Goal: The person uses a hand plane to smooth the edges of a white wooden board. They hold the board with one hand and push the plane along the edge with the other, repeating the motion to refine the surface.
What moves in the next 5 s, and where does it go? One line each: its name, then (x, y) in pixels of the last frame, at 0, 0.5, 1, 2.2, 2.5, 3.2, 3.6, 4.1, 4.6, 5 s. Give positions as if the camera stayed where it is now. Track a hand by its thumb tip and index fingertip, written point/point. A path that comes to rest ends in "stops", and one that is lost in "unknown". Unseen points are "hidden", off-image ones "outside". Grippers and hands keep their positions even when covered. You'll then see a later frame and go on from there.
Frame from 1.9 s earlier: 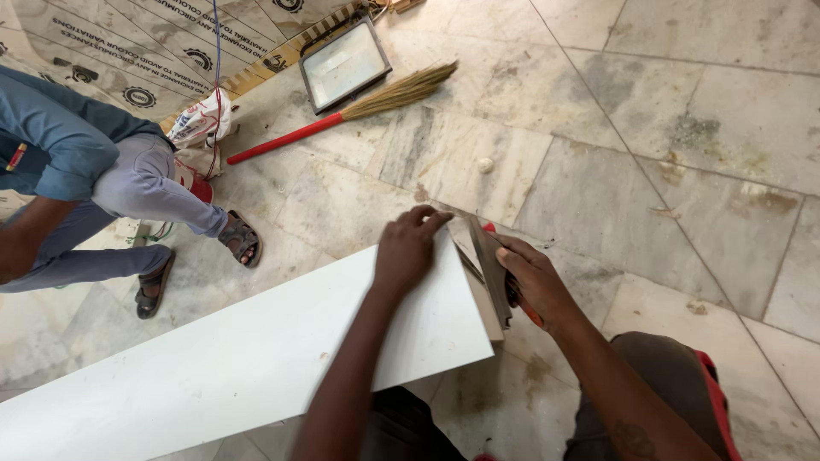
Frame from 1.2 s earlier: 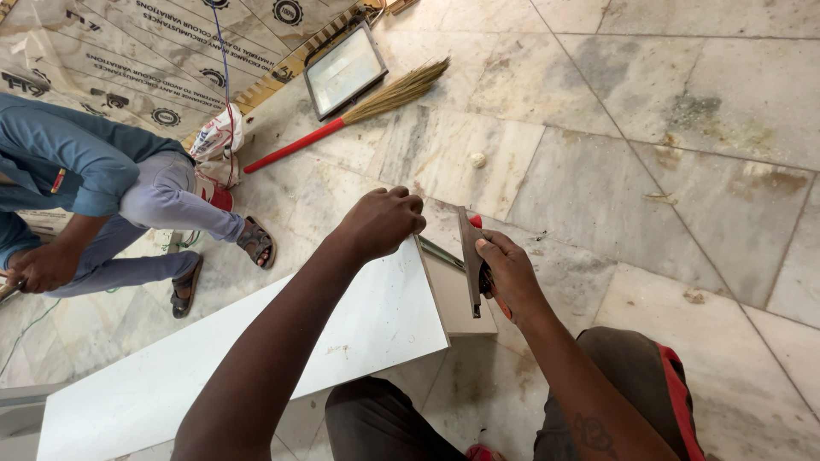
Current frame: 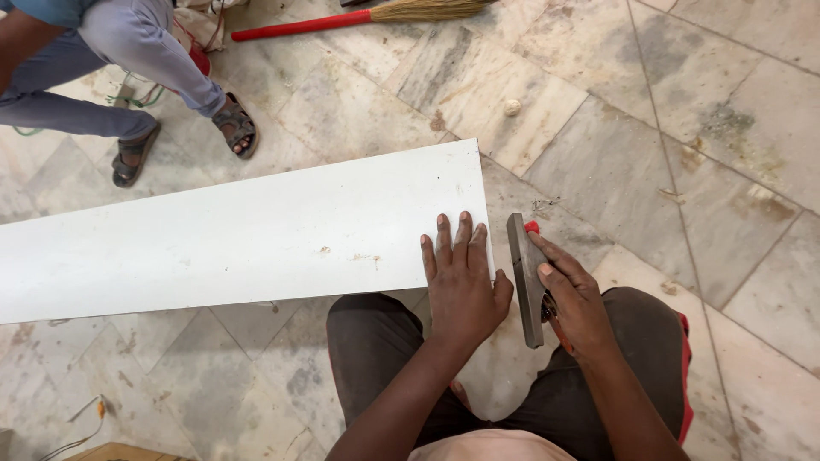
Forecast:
metal hand plane with red knob: (528, 278) (525, 290) (531, 289) (529, 220) (535, 275) (527, 188) (533, 268) (524, 179) (524, 173) (518, 135)
left hand: (496, 275)/(476, 230) (479, 157)/(454, 126) (483, 149)/(463, 132) stops
right hand: (543, 267)/(532, 240) (539, 283)/(532, 255) (546, 278)/(542, 249) (535, 201)/(532, 186) (546, 265)/(544, 238) (529, 168)/(528, 153) (546, 252)/(544, 226) (531, 160)/(522, 141) (530, 158)/(524, 139) (523, 113)/(516, 97)

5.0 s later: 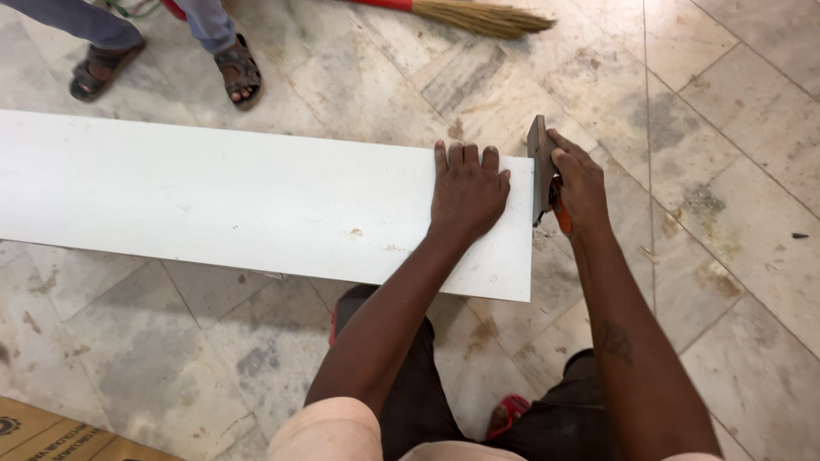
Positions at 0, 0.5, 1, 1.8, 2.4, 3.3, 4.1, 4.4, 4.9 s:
metal hand plane with red knob: (542, 172) (539, 253) (534, 325) (540, 263) (541, 269) (547, 278) (541, 221) (543, 200) (541, 165)
right hand: (556, 153)/(548, 132) (555, 235)/(545, 215) (551, 317)/(548, 287) (556, 257)/(548, 230) (559, 258)/(549, 234) (565, 266)/(556, 240) (560, 203)/(551, 185) (558, 188)/(548, 165) (558, 154)/(549, 133)

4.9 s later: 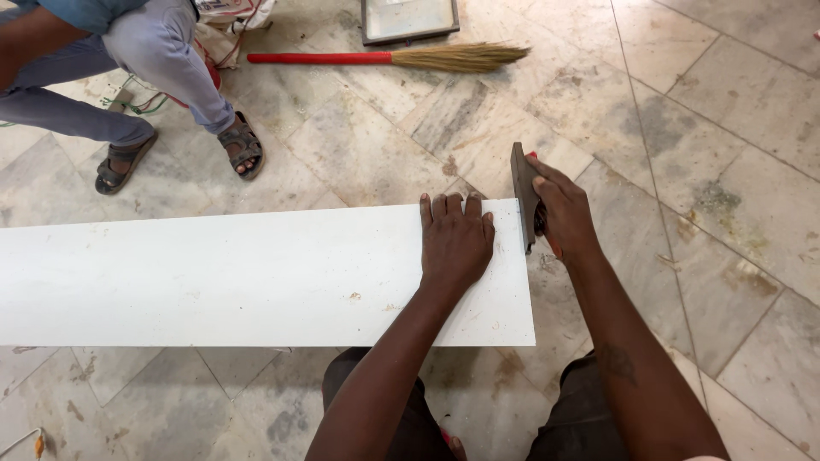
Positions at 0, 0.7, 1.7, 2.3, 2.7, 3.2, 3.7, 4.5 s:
metal hand plane with red knob: (527, 197) (523, 196) (534, 271) (537, 299) (521, 183) (590, 264) (593, 255) (582, 265)
left hand: (489, 215)/(474, 198) (485, 215)/(471, 196) (483, 214)/(468, 197) (483, 219)/(468, 202) (483, 218)/(467, 201) (464, 209)/(508, 197) (506, 229)/(505, 228) (507, 170)/(490, 170)
right hand: (539, 186)/(530, 167) (533, 177)/(522, 160) (544, 258)/(536, 238) (550, 288)/(542, 262) (534, 167)/(523, 151) (621, 246)/(585, 228) (619, 239)/(590, 225) (603, 248)/(573, 232)

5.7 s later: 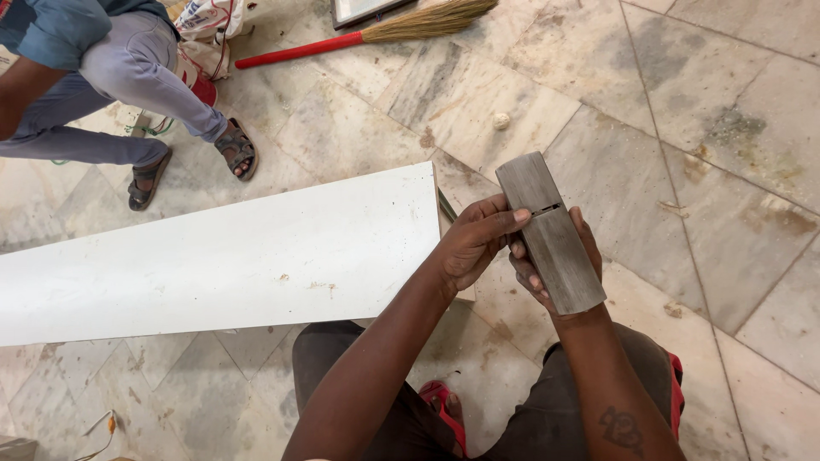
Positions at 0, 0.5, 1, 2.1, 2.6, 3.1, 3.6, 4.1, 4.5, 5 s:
metal hand plane with red knob: (551, 233) (553, 231) (491, 277) (463, 310) (460, 198) (467, 295) (474, 304) (469, 305) (476, 268) (462, 216)
left hand: (524, 209)/(536, 208) (537, 172)/(526, 199) (429, 237)/(424, 203) (424, 183)/(416, 172) stops
right hand: (579, 206)/(518, 207) (589, 209)/(547, 173) (501, 260)/(496, 227) (470, 303)/(473, 272) (460, 186)/(466, 166) (469, 282)/(481, 258) (479, 292)/(484, 263) (473, 292)/(480, 266) (478, 259)/(488, 237) (462, 203)/(467, 180)

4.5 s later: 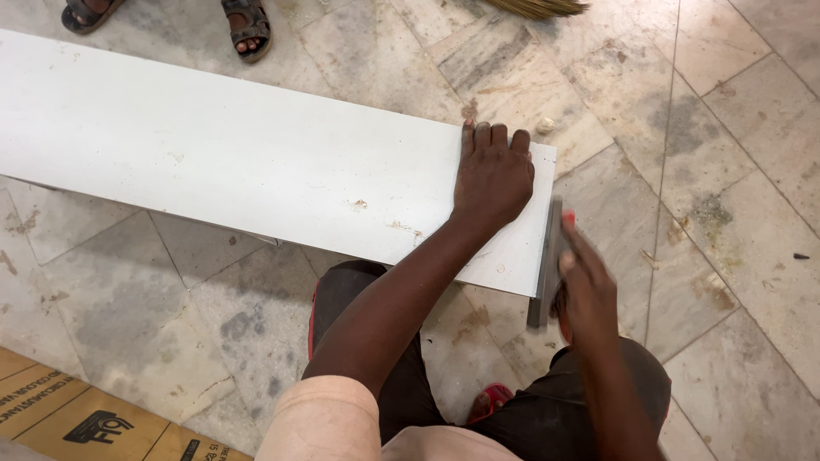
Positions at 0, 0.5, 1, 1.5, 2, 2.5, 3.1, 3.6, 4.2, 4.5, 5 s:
metal hand plane with red knob: (550, 262) (564, 205) (566, 209) (551, 277) (548, 285) (551, 276) (560, 220) (564, 208) (569, 204) (565, 204) (578, 146)
right hand: (568, 256)/(567, 232) (581, 193)/(578, 167) (579, 198)/(578, 171) (570, 265)/(568, 233) (567, 280)/(566, 247) (568, 270)/(567, 236) (574, 208)/(573, 181) (582, 196)/(578, 168) (591, 187)/(583, 165) (581, 185)/(577, 162) (599, 135)/(590, 108)

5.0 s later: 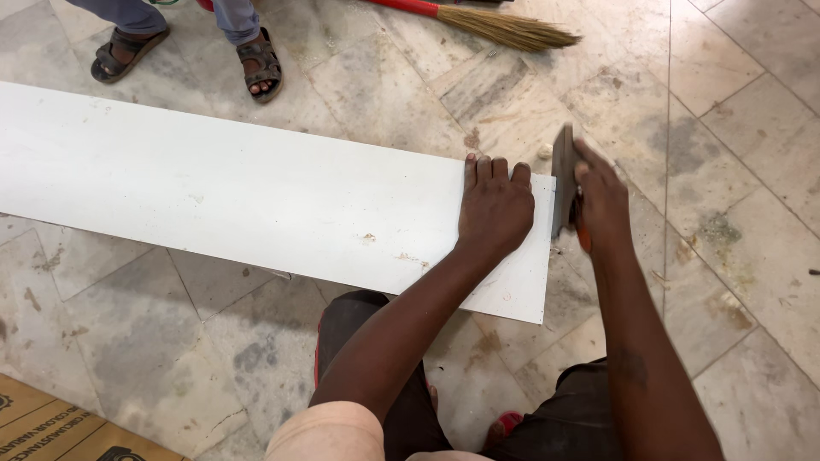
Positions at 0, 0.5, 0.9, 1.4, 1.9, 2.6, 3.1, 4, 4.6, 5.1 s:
metal hand plane with red knob: (565, 181) (555, 265) (602, 238) (626, 210) (610, 221) (599, 232) (588, 243) (541, 285) (559, 176) (668, 208)
left hand: (524, 185)/(517, 175) (528, 193)/(525, 167) (519, 169)/(530, 176) (542, 224)/(557, 211) (553, 141)/(531, 123) (538, 234)/(567, 177) (532, 282)/(555, 220) (528, 181)/(524, 145) (525, 185)/(524, 149) (615, 243)/(650, 178)
right hand: (582, 171)/(574, 147) (579, 254)/(570, 228) (632, 231)/(625, 202) (654, 201)/(640, 176) (635, 210)/(615, 193) (622, 223)/(599, 210) (612, 236)/(588, 224) (560, 277)/(552, 253) (577, 165)/(570, 145) (750, 235)/(695, 180)

